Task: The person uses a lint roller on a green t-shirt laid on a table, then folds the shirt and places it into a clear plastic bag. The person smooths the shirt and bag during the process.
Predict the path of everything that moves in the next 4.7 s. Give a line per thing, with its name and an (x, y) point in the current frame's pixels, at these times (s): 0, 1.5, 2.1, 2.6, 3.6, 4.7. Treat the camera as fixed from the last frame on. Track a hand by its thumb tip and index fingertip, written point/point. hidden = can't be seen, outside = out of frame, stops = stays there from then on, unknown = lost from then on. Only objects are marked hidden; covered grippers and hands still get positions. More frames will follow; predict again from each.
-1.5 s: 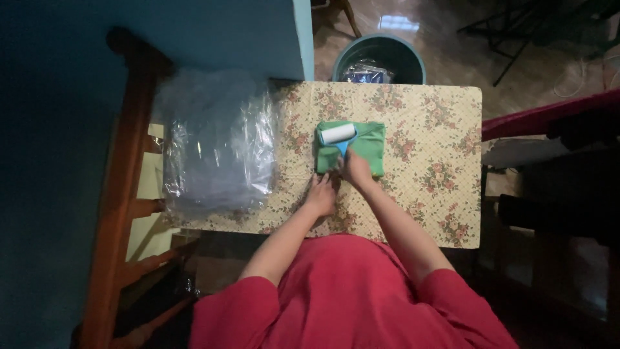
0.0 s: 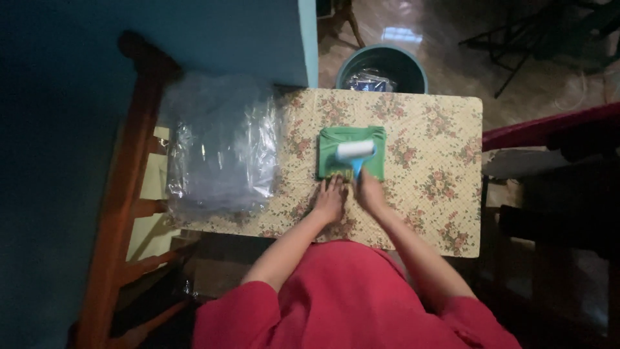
blue-handled lint roller: (356, 157) (418, 166) stops
folded green t-shirt: (352, 153) (352, 153) (352, 153) (352, 153) (352, 149) (363, 182)
clear plastic bag: hidden hidden (220, 161) (261, 160) (314, 170) (327, 160)
left hand: (344, 211)/(344, 190) (229, 203)/(214, 194) (225, 206)/(202, 194) (267, 179)/(268, 175) (288, 184)/(292, 177) (318, 137)/(319, 126)
right hand: (350, 181)/(357, 173) (238, 186)/(228, 166) (231, 179)/(229, 175) (289, 180)/(285, 160) (375, 151)/(374, 131) (357, 213)/(371, 178)

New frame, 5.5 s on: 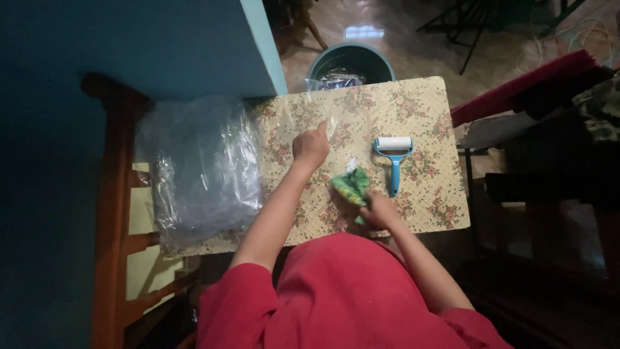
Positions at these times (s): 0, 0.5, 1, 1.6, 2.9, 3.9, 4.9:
folded green t-shirt: (353, 190) (370, 185) (368, 175) (338, 162) (324, 169) (303, 129) (313, 159)
clear plastic bag: (334, 126) (318, 144) (333, 143) (331, 152) (320, 150) (307, 142) (317, 165)
left hand: (321, 137)/(324, 126) (339, 154)/(342, 150) (337, 162)/(343, 153) (374, 188)/(365, 167) (325, 194)/(306, 181) (318, 200)/(312, 186) (304, 205)/(304, 202)
right hand: (360, 210)/(364, 196) (380, 202)/(380, 184) (377, 191)/(379, 175) (344, 187)/(348, 181) (343, 196)/(327, 181) (314, 151)/(299, 134) (352, 189)/(356, 174)

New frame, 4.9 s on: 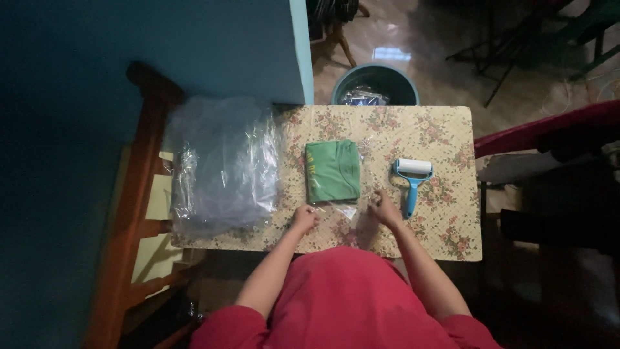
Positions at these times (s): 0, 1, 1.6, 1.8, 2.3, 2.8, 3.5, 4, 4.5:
folded green t-shirt: (333, 171) (339, 170) (342, 188) (342, 188) (344, 187) (344, 186) (361, 183) (345, 187) (345, 184)
clear plastic bag: (336, 177) (344, 167) (344, 186) (344, 186) (348, 177) (352, 184) (362, 178) (347, 183) (347, 179)
left hand: (318, 215)/(318, 211) (307, 156)/(309, 162) (311, 164)/(312, 169) (318, 167)/(317, 172) (310, 173)/(303, 159) (330, 193)/(327, 184) (332, 188)/(330, 181) (324, 209)/(315, 214) (349, 192)/(343, 171)
right hand: (368, 206)/(374, 191) (400, 152)/(387, 161) (385, 175)/(383, 170) (383, 175)/(380, 177) (383, 168)/(382, 170) (397, 170)/(404, 158) (381, 143)/(383, 129) (357, 197)/(366, 173) (349, 184)/(361, 163)

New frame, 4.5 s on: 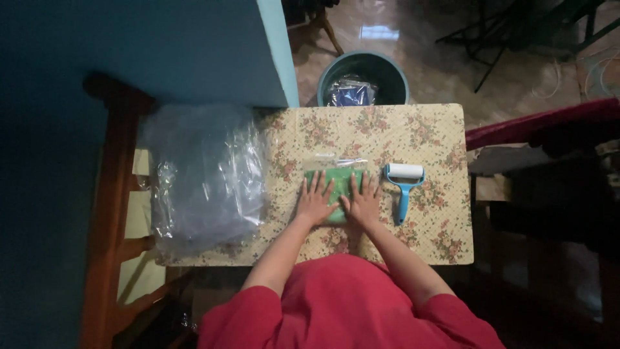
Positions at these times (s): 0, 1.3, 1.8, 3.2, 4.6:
folded green t-shirt: (336, 195) (335, 198) (338, 212) (341, 216) (338, 198)
clear plastic bag: (337, 189) (337, 193) (339, 207) (342, 213) (339, 197)
left hand: (340, 204)/(333, 181) (316, 191)/(302, 179) (322, 195)/(317, 183) (321, 195)/(328, 199) (316, 183)/(311, 182)
right hand: (340, 194)/(351, 171) (351, 189)/(371, 173) (355, 197)/(359, 190) (380, 192)/(374, 192) (367, 187)/(367, 188)

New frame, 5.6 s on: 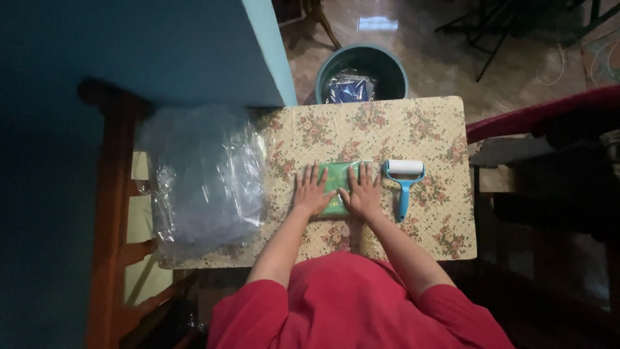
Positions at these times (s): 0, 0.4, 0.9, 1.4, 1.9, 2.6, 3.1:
folded green t-shirt: (337, 188) (337, 188) (337, 188) (338, 188) (335, 192) (342, 230) (341, 236)
clear plastic bag: (339, 187) (338, 187) (338, 187) (339, 187) (337, 191) (343, 229) (342, 235)
left hand: (337, 191)/(327, 169) (338, 189)/(328, 168) (338, 188)/(328, 168) (337, 188)/(327, 167) (326, 187)/(318, 169) (327, 217)/(327, 205) (317, 227)/(318, 214)
right hand: (338, 188)/(349, 165) (337, 187)/(349, 164) (337, 187)/(350, 165) (338, 186)/(349, 165) (340, 193)/(349, 171) (359, 223)/(371, 209) (363, 232)/(365, 216)

